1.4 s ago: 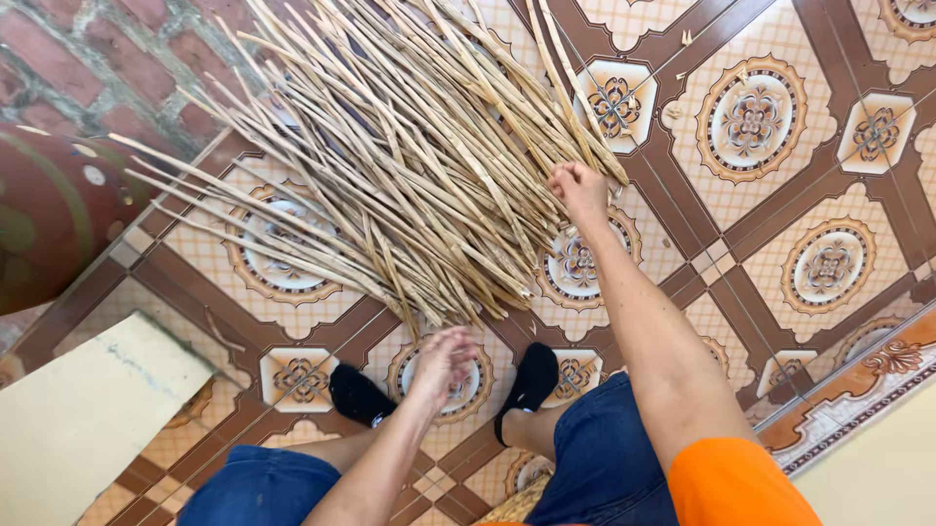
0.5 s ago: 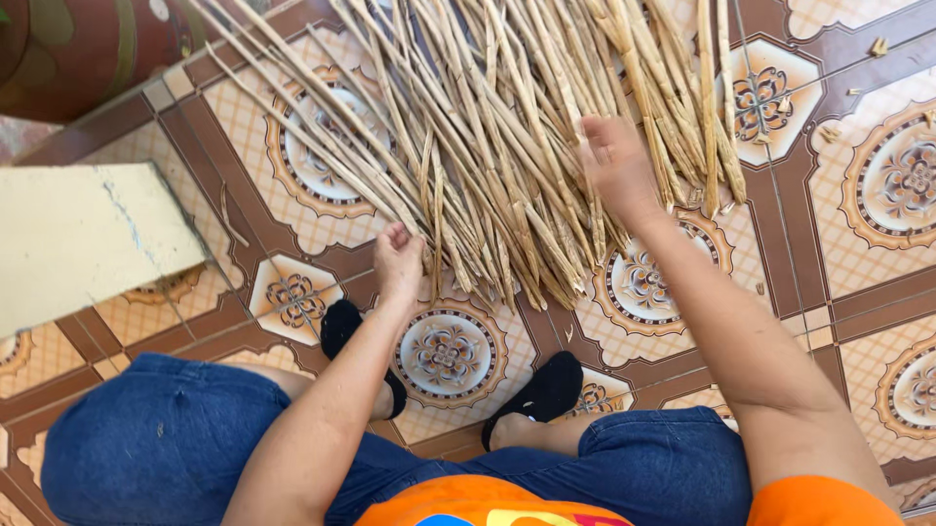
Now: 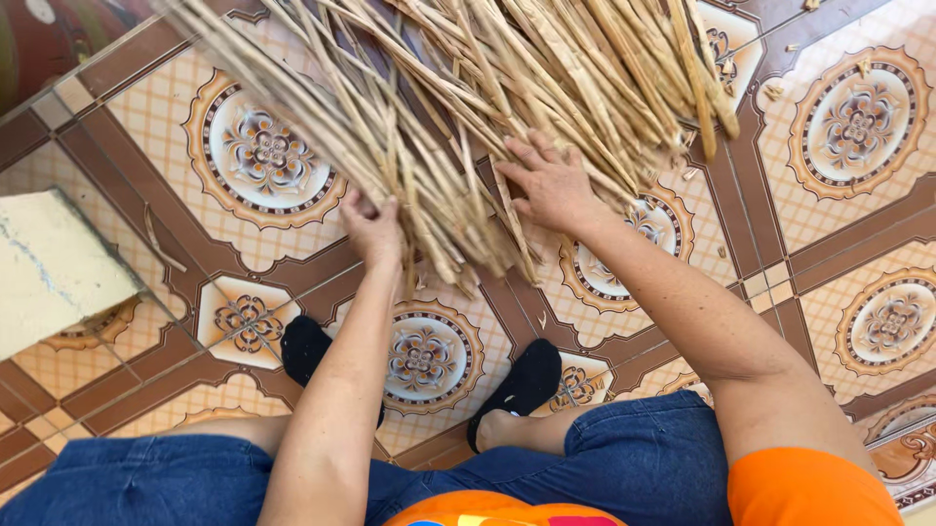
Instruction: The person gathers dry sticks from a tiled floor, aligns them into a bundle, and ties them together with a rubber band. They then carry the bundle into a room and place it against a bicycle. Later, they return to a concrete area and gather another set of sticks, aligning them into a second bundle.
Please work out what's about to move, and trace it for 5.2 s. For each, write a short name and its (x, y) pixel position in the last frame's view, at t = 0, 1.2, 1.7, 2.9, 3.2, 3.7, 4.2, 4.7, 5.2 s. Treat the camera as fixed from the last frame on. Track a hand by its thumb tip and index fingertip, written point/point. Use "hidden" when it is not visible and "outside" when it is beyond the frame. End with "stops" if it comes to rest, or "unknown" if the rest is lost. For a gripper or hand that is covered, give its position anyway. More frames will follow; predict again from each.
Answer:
bundle of dry sticks: (475, 95) (494, 59) (479, 63) (454, 23) (444, 10) (458, 31) (458, 56) (466, 56) (453, 77)
left hand: (394, 189)/(358, 180) (439, 174)/(426, 166) (436, 173)/(437, 158) (434, 160)/(429, 111) (441, 158)/(430, 100) (448, 130)/(429, 122) (435, 163)/(411, 144) (433, 180)/(404, 161) (408, 160)/(394, 156)
right hand: (518, 203)/(502, 162) (488, 165)/(495, 148) (485, 154)/(491, 136) (448, 161)/(434, 91) (436, 151)/(429, 55) (446, 111)/(462, 63) (493, 99)/(495, 81) (626, 1)/outside (575, 79)/(574, 63)

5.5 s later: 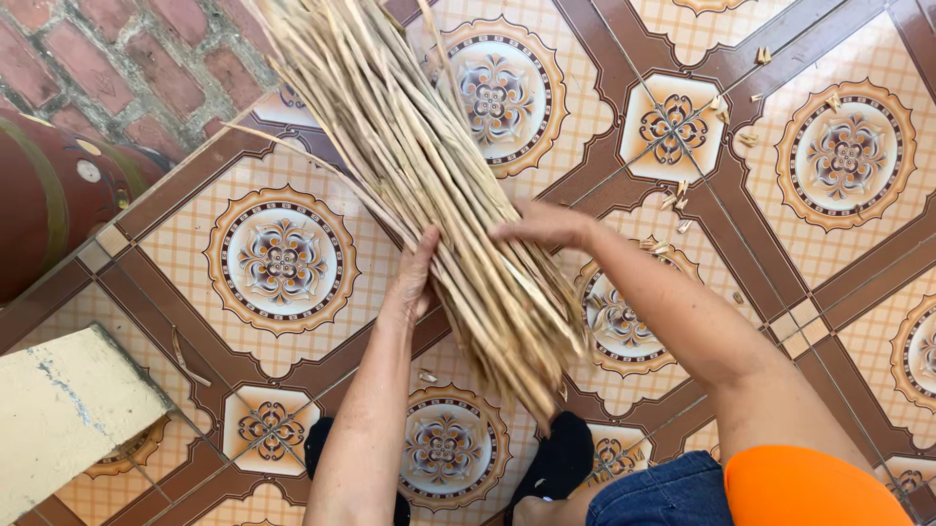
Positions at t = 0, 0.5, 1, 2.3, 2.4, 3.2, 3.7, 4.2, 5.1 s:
bundle of dry sticks: (431, 190) (436, 186) (490, 144) (591, 102) (580, 109) (516, 123) (444, 195) (444, 206) (473, 206)
left hand: (431, 237)/(429, 225) (427, 218)/(446, 205) (485, 232)/(472, 163) (556, 255)/(551, 136) (552, 251)/(549, 169) (532, 204)/(521, 136) (386, 166)/(415, 157) (438, 268)/(392, 259) (456, 267)/(414, 250)
right hand: (494, 227)/(485, 203) (479, 209)/(466, 188) (567, 211)/(526, 142) (555, 250)/(537, 179) (551, 252)/(533, 188) (539, 234)/(548, 99) (448, 181)/(464, 129) (523, 144)/(557, 137) (572, 107)/(574, 100)

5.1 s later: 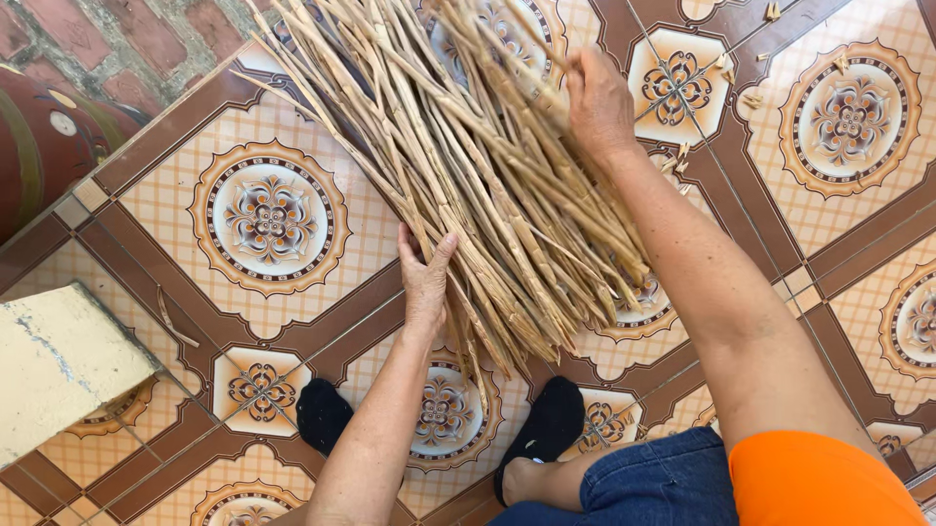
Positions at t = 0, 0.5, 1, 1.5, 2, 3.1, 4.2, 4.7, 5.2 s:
bundle of dry sticks: (468, 175) (478, 175) (465, 172) (461, 172) (453, 168) (443, 196) (607, 165) (599, 173) (591, 199)
single dry stalk used as a tie: hidden (627, 132) (531, 157) (616, 111) (630, 136) (630, 136) (538, 101) (531, 114) (540, 168)
left hand: (450, 238)/(406, 222) (470, 228)/(430, 216) (484, 244)/(450, 228) (446, 233)/(425, 224) (444, 234)/(426, 226) (462, 262)/(475, 238) (557, 111)/(534, 124) (541, 118)/(526, 125) (582, 174)/(553, 155)
right hand: (575, 69)/(577, 62) (567, 146)/(568, 144) (545, 176)/(548, 177) (592, 146)/(600, 136) (533, 232)/(551, 229) (484, 265)/(489, 207) (659, 215)/(627, 218) (635, 255)/(650, 251) (581, 268)/(572, 264)

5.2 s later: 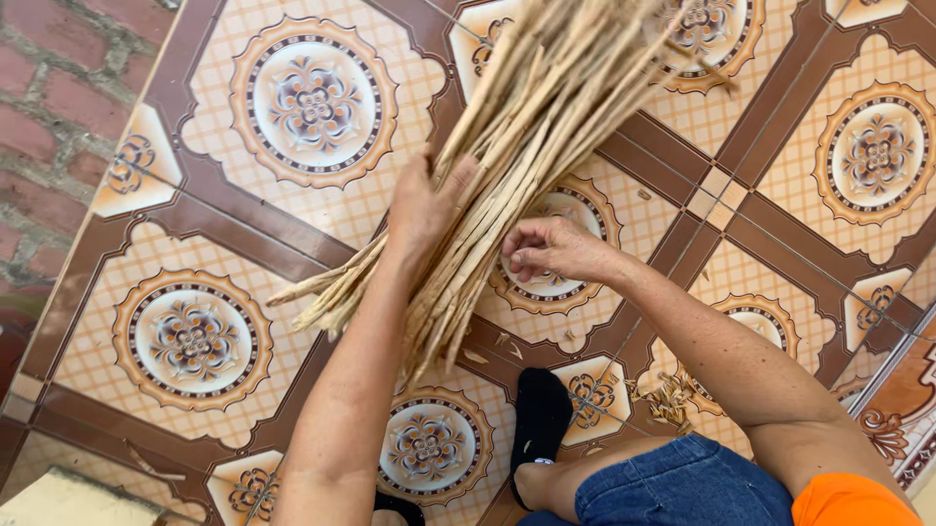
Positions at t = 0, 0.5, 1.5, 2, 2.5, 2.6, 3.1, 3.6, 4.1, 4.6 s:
bundle of dry sticks: (497, 183) (505, 186) (508, 196) (516, 207) (522, 201) (520, 201) (511, 202) (508, 199) (510, 208) (508, 209)
single dry stalk used as a tie: (440, 173) (471, 230) (465, 225) (465, 226) (481, 229) (480, 228) (472, 224) (469, 228) (479, 246) (482, 246)
left hand: (471, 167)/(443, 157) (461, 211)/(457, 189) (465, 223)/(466, 215) (496, 267)/(453, 209) (482, 249)/(474, 224) (477, 247)/(473, 227) (487, 233)/(479, 223) (485, 232)/(480, 236) (482, 240)/(483, 233) (483, 246)/(481, 236)
right hand: (515, 254)/(508, 252) (479, 255)/(489, 240) (466, 243)/(465, 234) (461, 240)/(468, 231) (475, 223)/(470, 232) (473, 229)/(470, 232) (474, 276)/(457, 261) (476, 234)/(472, 212) (467, 242)/(478, 255) (488, 227)/(498, 215)

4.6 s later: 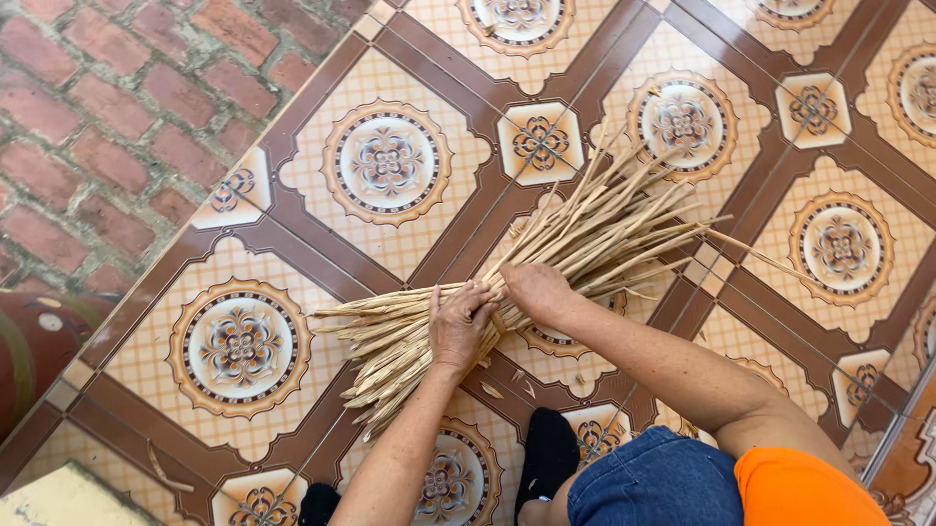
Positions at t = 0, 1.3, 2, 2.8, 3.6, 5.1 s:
bundle of dry sticks: (519, 278) (527, 299) (528, 312) (540, 310) (547, 330) hidden
single dry stalk used as a tie: (494, 307) (497, 330) (490, 325) (502, 326) (512, 363) hidden
left hand: (496, 306)/(494, 298) (486, 312)/(487, 301) (479, 328)/(482, 311) (517, 357)/(490, 299) (518, 403)/(498, 324) unknown
right hand: (501, 291)/(511, 281) (497, 300)/(495, 292) (509, 330)/(510, 305) (500, 321)/(506, 307) (511, 349)/(514, 329) unknown

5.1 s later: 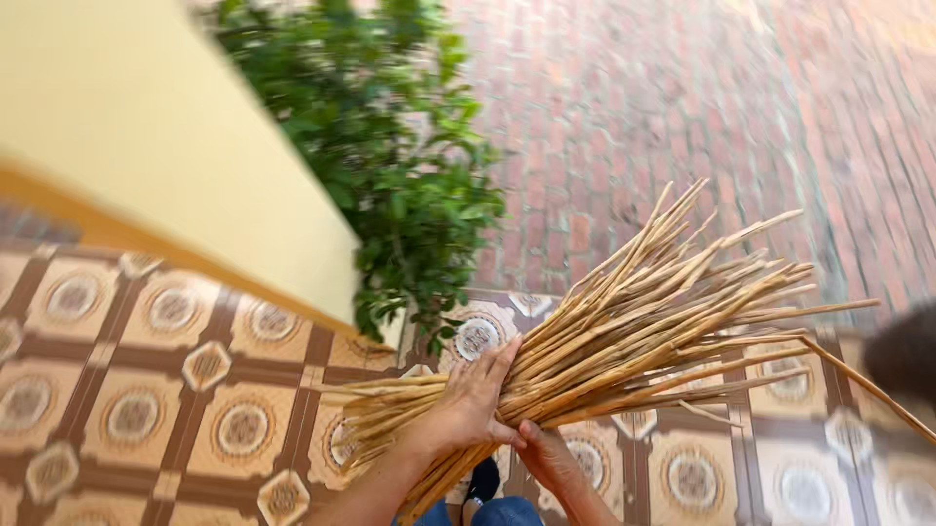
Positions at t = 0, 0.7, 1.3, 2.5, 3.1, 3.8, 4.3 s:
bundle of dry sticks: (578, 358) (273, 320) outside outside outside outside outside
left hand: (521, 448)/(514, 336) (258, 472)/(153, 407) outside outside outside outside outside
right hand: (523, 414)/(505, 389) (301, 442)/(298, 412) (79, 440)/(79, 417) outside outside outside outside

